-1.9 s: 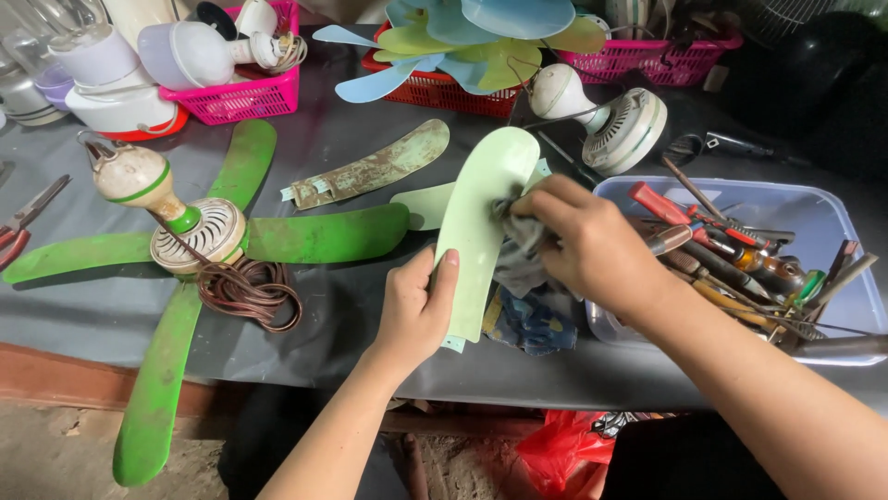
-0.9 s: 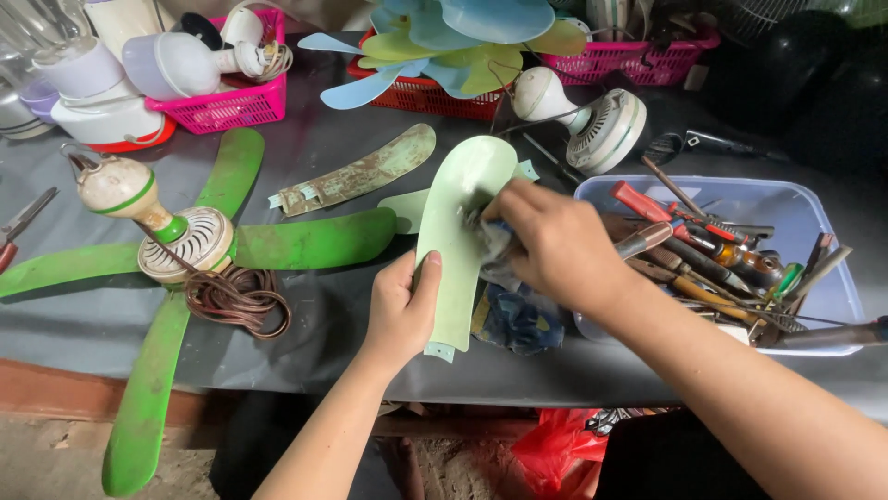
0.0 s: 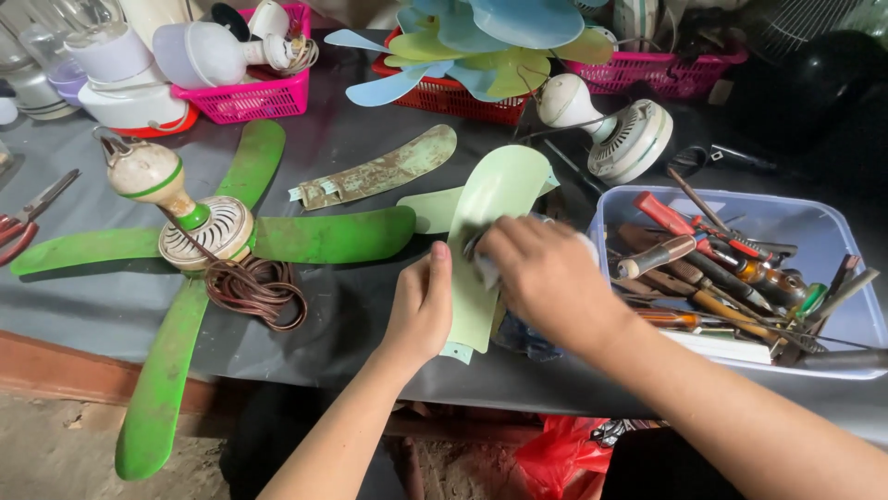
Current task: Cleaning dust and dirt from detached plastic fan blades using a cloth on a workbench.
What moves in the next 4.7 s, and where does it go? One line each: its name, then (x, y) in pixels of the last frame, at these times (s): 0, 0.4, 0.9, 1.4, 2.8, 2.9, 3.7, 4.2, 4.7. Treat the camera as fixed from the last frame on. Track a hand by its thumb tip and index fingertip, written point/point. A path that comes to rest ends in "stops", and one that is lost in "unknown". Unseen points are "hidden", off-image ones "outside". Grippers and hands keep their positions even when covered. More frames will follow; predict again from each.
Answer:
pale green fan blade: (481, 243) (475, 250) (441, 224) (498, 228) (471, 198) (477, 201) (484, 191) (481, 196) (495, 209)
grey and blue cloth: (516, 299) (523, 304) (528, 285) (547, 300) (527, 297) (526, 299) (533, 253) (526, 264) (526, 276)
left hand: (434, 242)/(442, 297) (444, 247)/(439, 307) (413, 234)/(417, 293) (463, 261)/(462, 279) (469, 259)/(472, 272) (467, 264)/(474, 277) (430, 246)/(464, 245) (433, 245)/(465, 228) (443, 248)/(471, 232)
right hand: (503, 252)/(489, 253) (512, 239)/(496, 234) (557, 229)/(534, 208) (519, 251)/(519, 246) (492, 280)/(476, 260) (499, 265)/(485, 238) (473, 294)/(469, 283) (484, 283)/(480, 271) (485, 308)/(483, 297)

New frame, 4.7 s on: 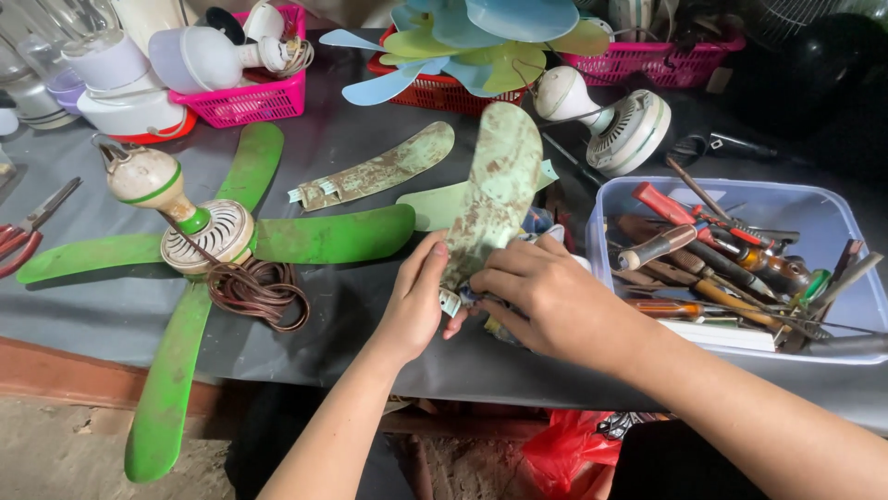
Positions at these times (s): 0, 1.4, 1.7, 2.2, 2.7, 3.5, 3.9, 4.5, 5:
pale green fan blade: (493, 204) (501, 205) (504, 209) (505, 207) (496, 196) (511, 219) (515, 205) stops
grey and blue cloth: (524, 271) (541, 276) (544, 278) (545, 276) (534, 292) (548, 281) (519, 297) (533, 298) (535, 292)
left hand: (442, 245)/(469, 228) (444, 248)/(483, 240) (451, 249)/(490, 245) (452, 245)/(488, 229) (442, 241)/(474, 222) (465, 255)/(501, 243) (453, 250)/(491, 249) stops
right hand: (485, 303)/(482, 292) (535, 218)/(540, 205) (541, 211)/(539, 202) (537, 218)/(540, 208) (509, 262)/(506, 253) (550, 191)/(556, 181) (496, 263)/(495, 253) (512, 247)/(513, 232) (517, 246)/(517, 235)

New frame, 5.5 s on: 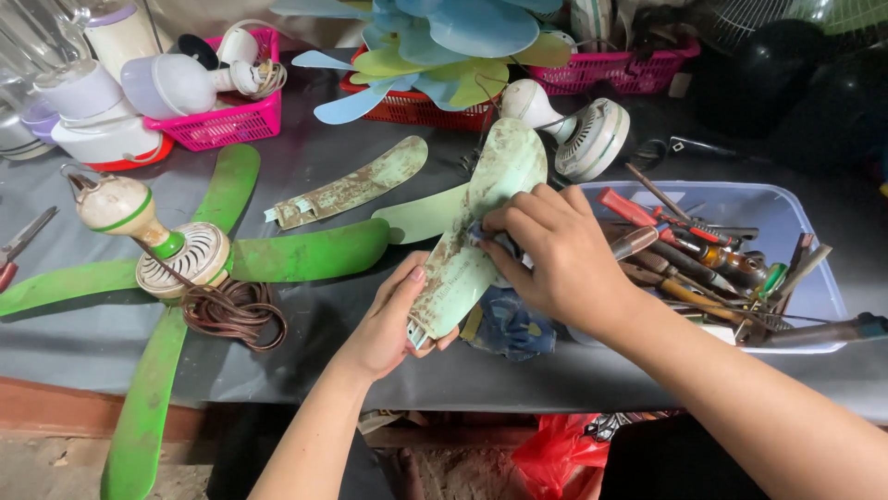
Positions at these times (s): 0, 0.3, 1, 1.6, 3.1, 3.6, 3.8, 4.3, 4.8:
pale green fan blade: (479, 231) (474, 234) (483, 236) (485, 238) (389, 251) (421, 268) (425, 262) (418, 255) (408, 250)
grey and blue cloth: (506, 299) (514, 279) (523, 279) (518, 288) (495, 300) (490, 315) (510, 277) (503, 298) (509, 251)
left hand: (423, 267)/(463, 272) (425, 267)/(462, 270) (433, 273)/(472, 277) (435, 272)/(474, 278) (365, 260)/(401, 306) (420, 284)/(440, 330) (424, 276)/(434, 327) (395, 269)/(422, 313) (389, 254)/(413, 265)
right hand: (491, 245)/(490, 231) (506, 216)/(505, 205) (526, 203)/(527, 188) (497, 222)/(503, 209) (463, 272)/(458, 255) (451, 268)/(454, 261) (507, 182)/(513, 179) (471, 244)/(472, 237) (427, 295)/(432, 295)

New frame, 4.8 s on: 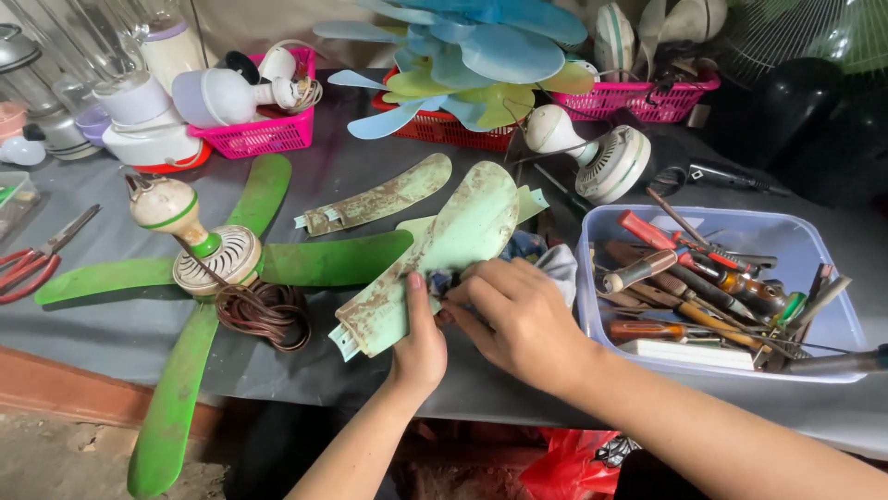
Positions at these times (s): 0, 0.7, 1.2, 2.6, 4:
pale green fan blade: (437, 258) (436, 271) (447, 284) (442, 285) (427, 279)
grey and blue cloth: (534, 264) (519, 311) (520, 313) (531, 309) (518, 285)
left hand: (420, 261)/(440, 274) (434, 275)/(455, 322) (451, 280)/(465, 327) (433, 276)/(447, 323) (439, 261)/(456, 296)
right hand: (454, 302)/(459, 302) (492, 248)/(490, 242) (485, 258)/(482, 252) (498, 236)/(493, 227) (461, 300)/(456, 295)

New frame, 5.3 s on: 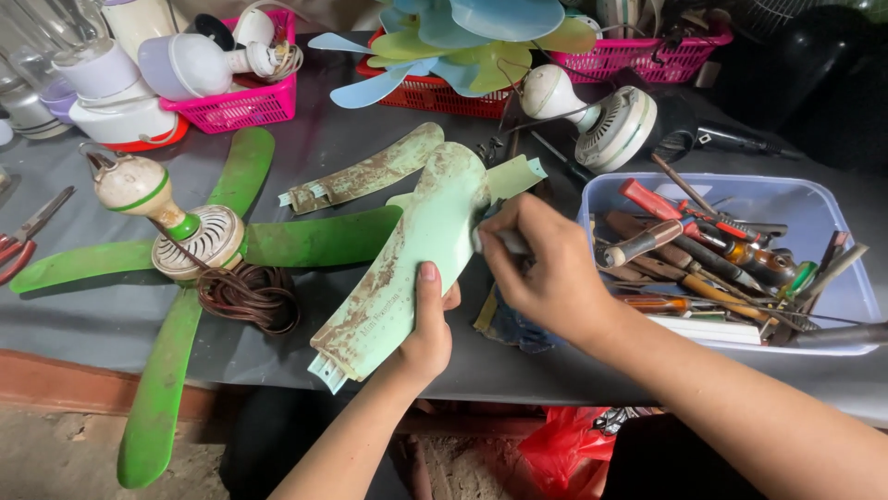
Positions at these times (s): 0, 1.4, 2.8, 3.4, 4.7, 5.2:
pale green fan blade: (413, 264) (439, 284) (431, 266) (422, 259) (425, 267) (446, 293)
grey and blue cloth: (511, 294) (532, 287) (558, 243) (527, 289) (525, 267) (538, 273)
left hand: (441, 263)/(451, 315) (478, 279)/(450, 335) (454, 263)/(437, 320) (442, 259)/(426, 313) (459, 254)/(438, 313) (497, 294)/(477, 351)
right hand: (492, 233)/(491, 234) (520, 210)/(518, 198) (611, 134)/(612, 124) (515, 242)/(521, 226) (520, 227)/(519, 191) (539, 189)/(540, 219)

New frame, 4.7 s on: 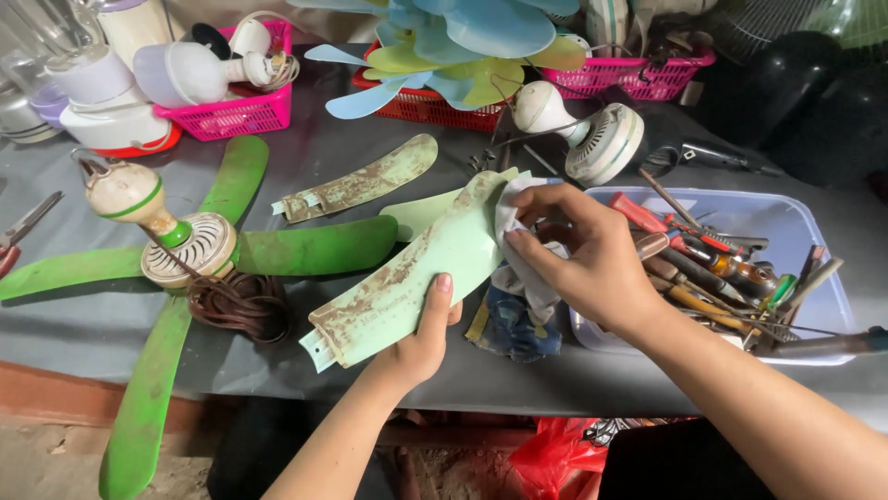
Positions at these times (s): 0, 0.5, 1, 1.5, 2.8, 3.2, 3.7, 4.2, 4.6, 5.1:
pale green fan blade: (420, 275) (440, 301) (431, 277) (428, 264) (413, 267) (416, 269) (419, 273) (425, 272) (451, 253) (506, 218)
grey and blue cloth: (519, 278) (532, 284) (525, 279) (520, 276) (510, 263) (509, 265) (521, 283) (540, 266) (542, 279) (551, 272)
left hand: (454, 263)/(432, 321) (491, 303)/(470, 359) (462, 275)/(438, 332) (439, 270)/(423, 319) (428, 257)/(432, 316) (421, 268)/(425, 317) (438, 276)/(422, 327) (451, 273)/(424, 331) (466, 276)/(461, 321) (258, 443)/(219, 419)
right hand: (514, 238)/(514, 203) (533, 201)/(534, 230) (535, 203)/(534, 232) (526, 213)/(512, 213) (437, 296)/(457, 298) (433, 306)/(456, 313) (519, 208)/(524, 216) (571, 162)/(568, 193) (523, 216)/(521, 235) (566, 205)/(595, 229)

